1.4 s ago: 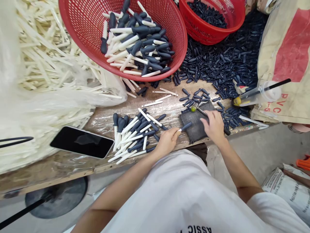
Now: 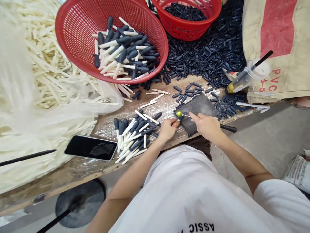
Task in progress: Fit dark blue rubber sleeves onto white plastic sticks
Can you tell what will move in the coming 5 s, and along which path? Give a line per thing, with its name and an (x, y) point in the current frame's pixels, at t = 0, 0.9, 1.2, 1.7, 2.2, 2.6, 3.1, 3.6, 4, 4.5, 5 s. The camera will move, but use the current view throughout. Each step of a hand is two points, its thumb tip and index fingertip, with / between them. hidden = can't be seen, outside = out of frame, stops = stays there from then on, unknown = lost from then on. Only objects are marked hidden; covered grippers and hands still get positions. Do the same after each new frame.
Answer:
small yellow-headed hammer: (206, 122) (205, 110) stops
white stick piece with blue sleeves: (178, 118) (156, 119) (149, 117) hidden hidden hidden hidden hidden hidden hidden hidden
white plastic stick: (148, 104) (148, 104) (146, 105) (147, 123) (148, 113) (153, 111) (156, 111) (160, 110) (161, 111) (160, 108) (161, 113)
white plastic stick: (157, 98) (157, 98) (157, 98) (157, 98) (157, 98) (157, 98) (160, 96) (161, 105) (161, 106) (161, 108) (163, 113)
left hand: (179, 121)/(180, 127) (151, 126)/(155, 122) (129, 126)/(135, 120) (141, 110)/(144, 116) (140, 105)/(146, 107) (145, 103)/(150, 105) (149, 105)/(152, 104) (156, 104)/(156, 103) (157, 103)/(158, 105) (158, 105)/(159, 106) (159, 111)/(162, 110)
right hand: (194, 120)/(190, 113) (193, 105)/(191, 103) (154, 100)/(153, 102) (149, 115)/(144, 119) (165, 88)/(163, 85) (156, 90)/(155, 91) (154, 95)/(159, 96) (164, 105)/(162, 106) (162, 110)/(161, 107) (163, 113)/(158, 110) (169, 114)/(159, 113)

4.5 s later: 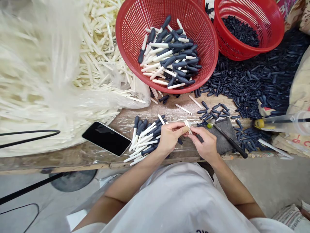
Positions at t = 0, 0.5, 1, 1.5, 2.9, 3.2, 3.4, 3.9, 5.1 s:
white plastic stick: (188, 127) (187, 132) (194, 141) (189, 131) hidden (195, 137) (196, 131) (193, 127) (200, 148)
white plastic stick: (189, 128) (189, 133) (195, 142) (189, 131) hidden (194, 137) (194, 131) (192, 127) (199, 148)
dark blue rubber sleeve: hidden hidden hidden hidden hidden (196, 134) (195, 125) (194, 121) (205, 145)
dark blue rubber sleeve: hidden hidden hidden hidden hidden hidden hidden (239, 111) (206, 146)
left hand: (190, 127)/(189, 127) (189, 133)/(190, 132) (193, 143)/(193, 147) (189, 134)/(191, 130) unknown
right hand: (190, 135)/(187, 131) (196, 138)/(188, 134) (195, 141)/(195, 146) (207, 85)/(203, 85) (191, 132)/(193, 133) (199, 135)/(197, 132) (233, 117)/(229, 115) (240, 115)/(238, 114) (213, 142)/(210, 140)

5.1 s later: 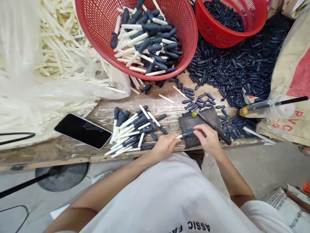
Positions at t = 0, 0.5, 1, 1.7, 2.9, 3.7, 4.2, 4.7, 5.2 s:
small yellow-headed hammer: (212, 127) (210, 130) (215, 140) (211, 145) (213, 127) stops
white plastic stick: (180, 137) (180, 131) (182, 130) (181, 129) hidden hidden hidden hidden hidden
white plastic stick: (180, 137) (181, 132) (182, 131) (182, 130) hidden hidden hidden hidden hidden
white plastic stick: (168, 99) (168, 99) (168, 99) (168, 99) (166, 100) (149, 106) (154, 107) (151, 115) (161, 113)
white plastic stick: (179, 91) (179, 91) (179, 91) (179, 91) (179, 91) (176, 91) (176, 91) (161, 110) (163, 108)
dark blue rubber sleeve: (187, 134) (187, 128) (188, 127) (190, 126) hidden hidden hidden hidden hidden
dark blue rubber sleeve: (189, 135) (187, 129) (188, 128) (190, 126) hidden hidden hidden hidden hidden
left hand: (179, 139)/(182, 139) (182, 133)/(178, 139) (185, 132)/(182, 136) (183, 131)/(182, 136) (143, 118)/(148, 117) (147, 100)/(149, 102) (153, 103)/(154, 104) (157, 103)/(157, 102) (160, 107)/(161, 106)
right hand: (194, 131)/(193, 129) (204, 123)/(206, 121) (206, 134)/(203, 122) (200, 139)/(195, 127) (169, 101)/(170, 100) (180, 92)/(181, 91) (179, 92)/(179, 92) (163, 109)/(161, 110) (165, 113)/(163, 108)

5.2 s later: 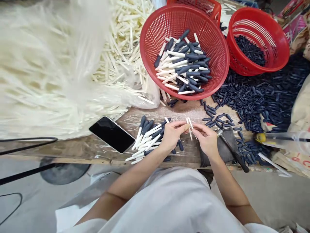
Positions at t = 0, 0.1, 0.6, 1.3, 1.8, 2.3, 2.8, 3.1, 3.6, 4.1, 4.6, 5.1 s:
white plastic stick: (189, 129) (190, 130) (190, 131) (198, 140) (190, 135) (193, 137) (194, 137) (197, 138) (194, 134) (195, 136) (202, 144) (198, 152)
white plastic stick: (191, 125) (192, 126) (192, 132) (197, 141) (188, 135) (191, 138) (193, 137) (196, 139) (193, 135) (194, 137) (200, 145) (196, 151)
dark blue rubber sleeve: hidden hidden hidden hidden hidden (242, 103) (207, 123) (202, 137) (201, 132) (203, 129) (207, 144) (204, 148)
dark blue rubber sleeve: hidden hidden hidden hidden hidden hidden hidden hidden (218, 123) (204, 138) (208, 146) (204, 150)
left hand: (192, 125)/(191, 124) (192, 125)/(192, 124) (190, 131)/(193, 132) (196, 143)/(197, 145) (190, 137)/(191, 138) (195, 139)/(194, 142) (196, 138)/(196, 131) (196, 141)/(201, 133) (195, 136)/(197, 136) (196, 141)/(200, 132) (202, 146)/(203, 143) (196, 152)/(197, 156)
right hand: (192, 130)/(191, 125) (193, 130)/(190, 125) (198, 136)/(190, 133) (199, 139)/(198, 145) (240, 115)/(239, 115) (243, 102)/(242, 104) (211, 126)/(206, 124) (207, 140)/(201, 139) (219, 123)/(215, 124) (210, 138)/(206, 137) (212, 146)/(208, 141) (225, 145)/(225, 141)

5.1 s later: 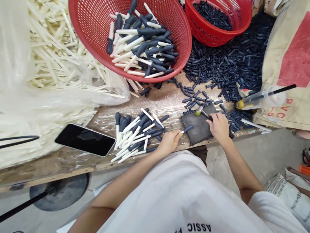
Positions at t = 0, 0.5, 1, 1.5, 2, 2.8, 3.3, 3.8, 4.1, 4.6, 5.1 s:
small yellow-headed hammer: (216, 124) (217, 137) (213, 141) (219, 135) (216, 127) stops
white plastic stick: (181, 133) (184, 129) (185, 129) (186, 129) (181, 138) hidden hidden hidden hidden hidden hidden
white plastic stick: (182, 133) (185, 129) (185, 129) (186, 129) (181, 139) hidden hidden hidden hidden hidden hidden
dark blue rubber sleeve: (188, 128) (190, 125) (191, 125) (192, 125) (183, 139) hidden hidden hidden hidden hidden hidden
dark blue rubber sleeve: (189, 129) (190, 126) (191, 126) (192, 126) (183, 139) hidden hidden hidden hidden hidden hidden
large bunch of blue-sleeved sticks: (132, 134) (132, 134) (132, 134) (132, 134) (132, 134) (134, 132) (142, 121) (139, 113) (139, 104) (126, 25) (135, 42)
right hand: (207, 119)/(207, 116) (208, 130)/(204, 121) (201, 136)/(198, 125) (206, 128)/(204, 120) (184, 139)/(183, 137) (193, 125)/(191, 122) stops

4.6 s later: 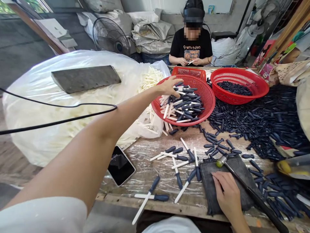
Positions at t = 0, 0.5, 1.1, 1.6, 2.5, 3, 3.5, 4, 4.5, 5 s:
large bunch of blue-sleeved sticks: (175, 96) (177, 103) stops
handful of blue-sleeved sticks: (180, 157) (186, 159) (176, 153) (180, 165) (184, 163) (188, 93) (187, 101) stops
small bunch of blue-sleeved sticks: (150, 197) (150, 197) (150, 197) (150, 197) (150, 197) (150, 197) (153, 200) (179, 183) (182, 177) (179, 105)
left hand: (179, 95)/(181, 86) (184, 150)/(192, 150) (175, 148)/(174, 145) (184, 190)/(189, 158) (180, 172)/(189, 173) (188, 102)/(195, 92) (155, 202)/(167, 177) (176, 179)/(183, 169) (175, 183)/(188, 169) (187, 109)/(186, 94)

